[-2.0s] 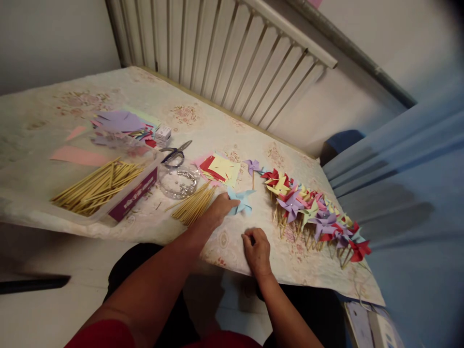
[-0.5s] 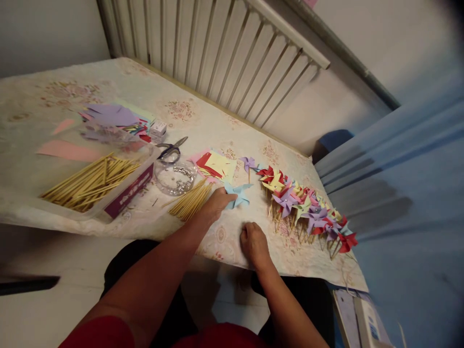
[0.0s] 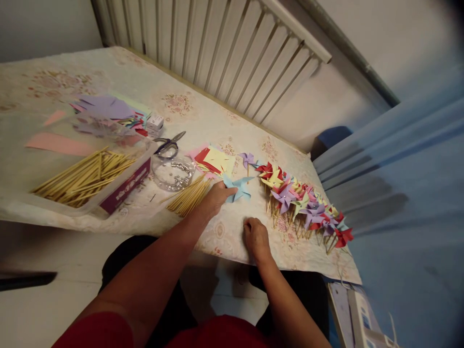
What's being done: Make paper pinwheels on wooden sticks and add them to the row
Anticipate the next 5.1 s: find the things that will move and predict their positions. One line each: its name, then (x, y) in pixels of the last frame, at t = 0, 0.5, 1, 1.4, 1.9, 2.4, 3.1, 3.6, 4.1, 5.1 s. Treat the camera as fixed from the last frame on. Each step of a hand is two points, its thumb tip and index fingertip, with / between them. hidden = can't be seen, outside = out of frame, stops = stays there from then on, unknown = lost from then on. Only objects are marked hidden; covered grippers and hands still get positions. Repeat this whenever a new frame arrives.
right hand: (248, 225)/(244, 226) (249, 225)/(247, 227) (249, 226)/(247, 228) (254, 203)/(252, 206) (246, 193)/(244, 195) (245, 192)/(243, 194) (244, 193)/(242, 195) stops

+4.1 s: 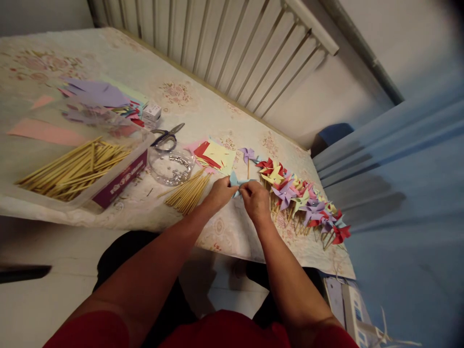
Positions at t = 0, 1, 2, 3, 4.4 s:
light blue paper pinwheel: (238, 184) (239, 185) (239, 187) (242, 190) (227, 209)
left hand: (238, 188)/(239, 186) (237, 188)/(238, 187) (239, 190)/(239, 189) (240, 194)/(242, 191) (231, 211)/(225, 204)
right hand: (242, 188)/(240, 191) (242, 189)/(240, 193) (241, 190)/(243, 189) (241, 192)/(244, 194) (264, 230)/(259, 228)

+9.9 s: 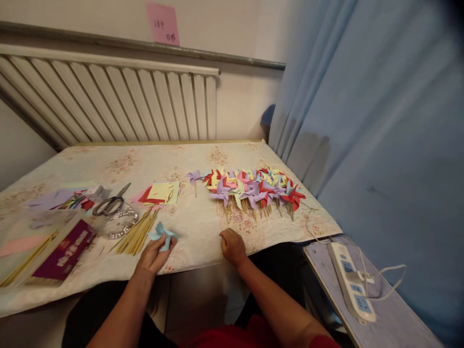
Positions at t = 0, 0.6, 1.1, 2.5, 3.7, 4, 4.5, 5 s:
light blue paper pinwheel: (163, 236) (165, 236) (164, 235) (164, 235) (165, 236) (166, 237) (166, 239) (173, 237)
left hand: (168, 237)/(162, 233) (168, 237)/(161, 234) (168, 237)/(163, 232) (169, 237)/(162, 232) (168, 238)/(163, 233) (168, 238)/(163, 232) (167, 238)/(165, 234) (173, 236)/(174, 232)
right hand: (225, 238)/(219, 238) (226, 238)/(220, 238) (227, 239)/(222, 239) (242, 216)/(255, 211) (244, 229)/(244, 228) (245, 230)/(244, 230) (246, 231)/(245, 231) (210, 235)/(211, 234)

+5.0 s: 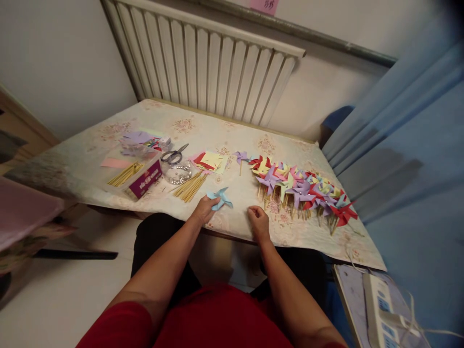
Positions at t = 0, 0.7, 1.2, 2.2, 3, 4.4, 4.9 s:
light blue paper pinwheel: (220, 199) (232, 204) stops
left hand: (222, 198)/(220, 195) (236, 206)/(234, 203) stops
right hand: (249, 210)/(248, 210) (237, 207)/(237, 208) (237, 206)/(237, 209) (237, 207)/(241, 212) (237, 207)/(239, 211) stops

